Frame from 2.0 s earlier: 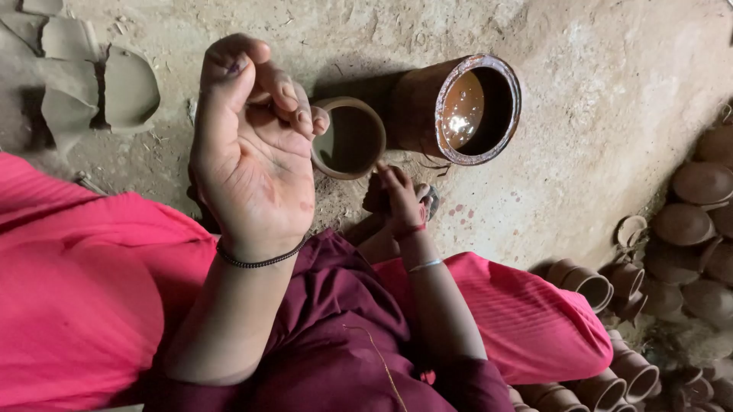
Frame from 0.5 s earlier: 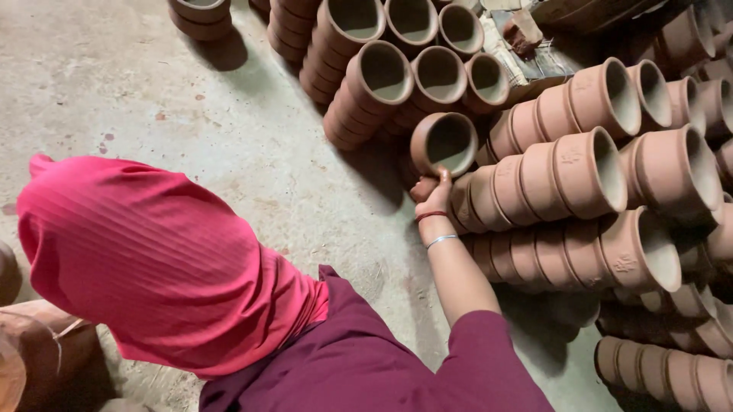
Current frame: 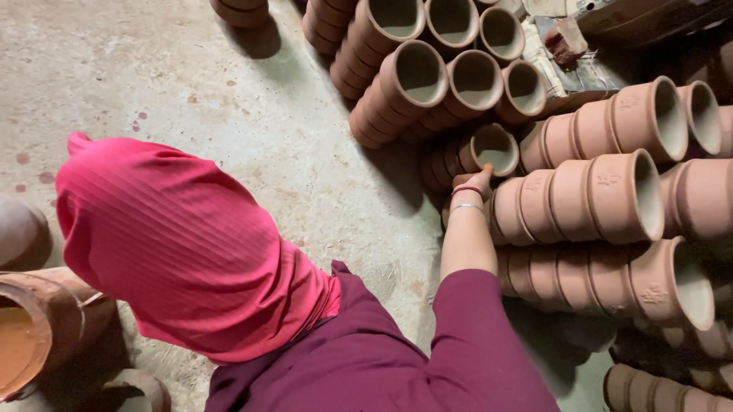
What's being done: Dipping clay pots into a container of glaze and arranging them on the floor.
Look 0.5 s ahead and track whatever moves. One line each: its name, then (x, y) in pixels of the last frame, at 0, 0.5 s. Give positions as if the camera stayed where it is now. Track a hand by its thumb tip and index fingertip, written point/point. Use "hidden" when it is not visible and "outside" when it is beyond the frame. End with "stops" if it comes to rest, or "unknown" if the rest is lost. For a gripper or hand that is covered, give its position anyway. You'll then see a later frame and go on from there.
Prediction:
small glazed clay pot: (490, 151) (541, 151)
glaze-soaked brown sponge: (458, 186) (474, 177)
right hand: (493, 163)/(478, 175) (496, 138)/(482, 156)

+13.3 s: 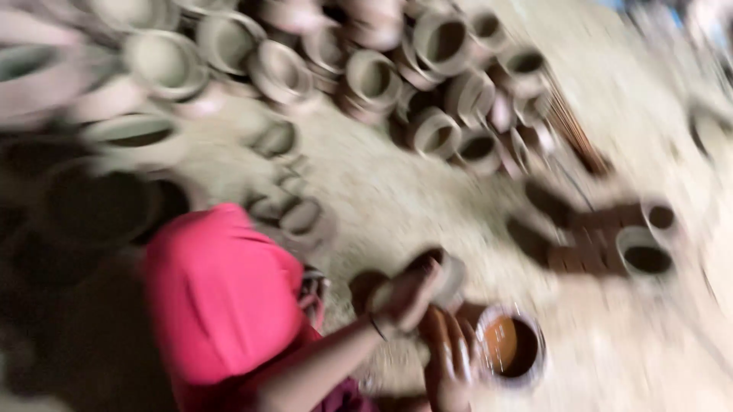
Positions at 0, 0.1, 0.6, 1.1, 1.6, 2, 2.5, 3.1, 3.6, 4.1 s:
small glazed clay pot: (435, 280) (442, 277) (480, 292) (471, 294) (457, 294) (468, 277) (459, 247) (460, 285) (452, 275) (447, 281)
glaze-soaked brown sponge: (436, 326) (453, 315) (493, 331) (501, 326) (482, 322) (486, 330) (476, 289) (481, 340) (469, 333) (464, 330)
left hand: (440, 271)/(453, 284) (434, 281)/(436, 289) (452, 288)/(491, 293) (453, 340)/(472, 317) (447, 333)/(471, 307) (432, 305)/(461, 281) (431, 289)/(456, 256) (413, 278)/(462, 284) (426, 294)/(458, 279) (411, 275)/(444, 272)
right hand: (443, 348)/(443, 318) (451, 324)/(456, 300) (491, 330)/(490, 314) (499, 326)/(502, 314) (483, 328)/(482, 308) (475, 330)/(477, 320) (458, 298)/(465, 283) (483, 339)/(484, 329) (459, 337)/(480, 330) (460, 340)/(473, 326)

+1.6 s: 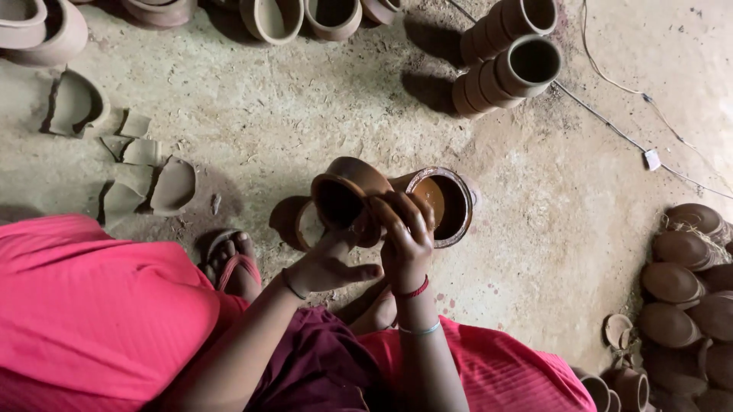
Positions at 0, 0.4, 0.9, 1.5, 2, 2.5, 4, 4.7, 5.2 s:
small glazed clay pot: (352, 198) (352, 177) (326, 148) (350, 187) (335, 182) (335, 190) (333, 222) stops
glaze-soaked brown sponge: (386, 214) (393, 222) (363, 188) (391, 234) (379, 231) (374, 230) (350, 205) (303, 232) (356, 210)
left hand: (355, 247)/(375, 199) (322, 232)/(353, 178) (314, 215)/(335, 155) (296, 206)/(355, 181) (315, 219)/(347, 180) (289, 208)/(332, 177) (276, 178)/(275, 182) (266, 183)/(271, 192) (264, 181)/(272, 189)
right hand: (391, 218)/(381, 201) (383, 226)/(379, 216) (350, 206)/(348, 189) (393, 231)/(389, 223) (372, 239)/(388, 224) (375, 240)/(379, 223) (344, 203)/(355, 185) (307, 235)/(297, 217) (359, 219)/(338, 206)

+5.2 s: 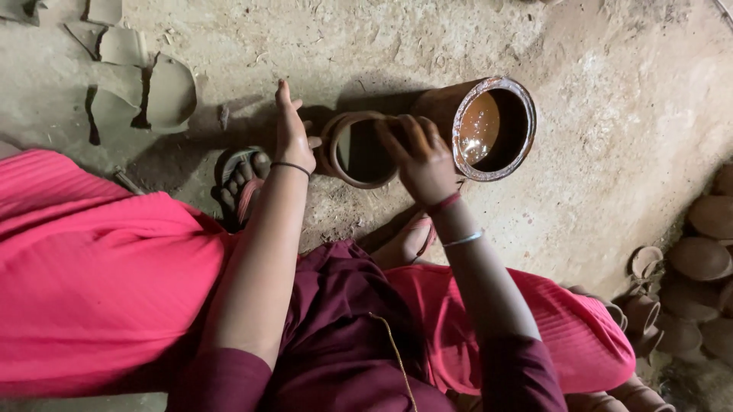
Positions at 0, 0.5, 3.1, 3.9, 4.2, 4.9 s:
glaze-soaked brown sponge: (396, 136) (395, 209) (601, 394) (481, 120) (505, 136) (509, 153)
left hand: (282, 82)/(289, 92) (284, 86)/(289, 99) (319, 93)/(296, 87) (279, 107)/(273, 108) (294, 111)/(285, 112) (337, 20)/outside
right hand: (398, 147)/(375, 130) (397, 215)/(386, 202) (615, 411)/(617, 398) (463, 125)/(467, 122) (488, 146)/(501, 117) (496, 152)/(516, 137)

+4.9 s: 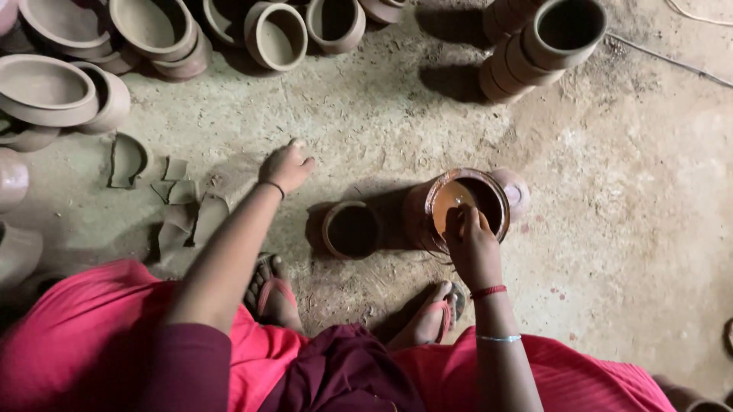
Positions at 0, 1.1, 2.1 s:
bunch of small unglazed clay pots: (270, 34) (270, 34) (306, 92)
wide unglazed clay bowl: (153, 25) outside outside
left hand: (312, 160)/(302, 144) (272, 32)/(277, 28) (309, 123)/(313, 96)

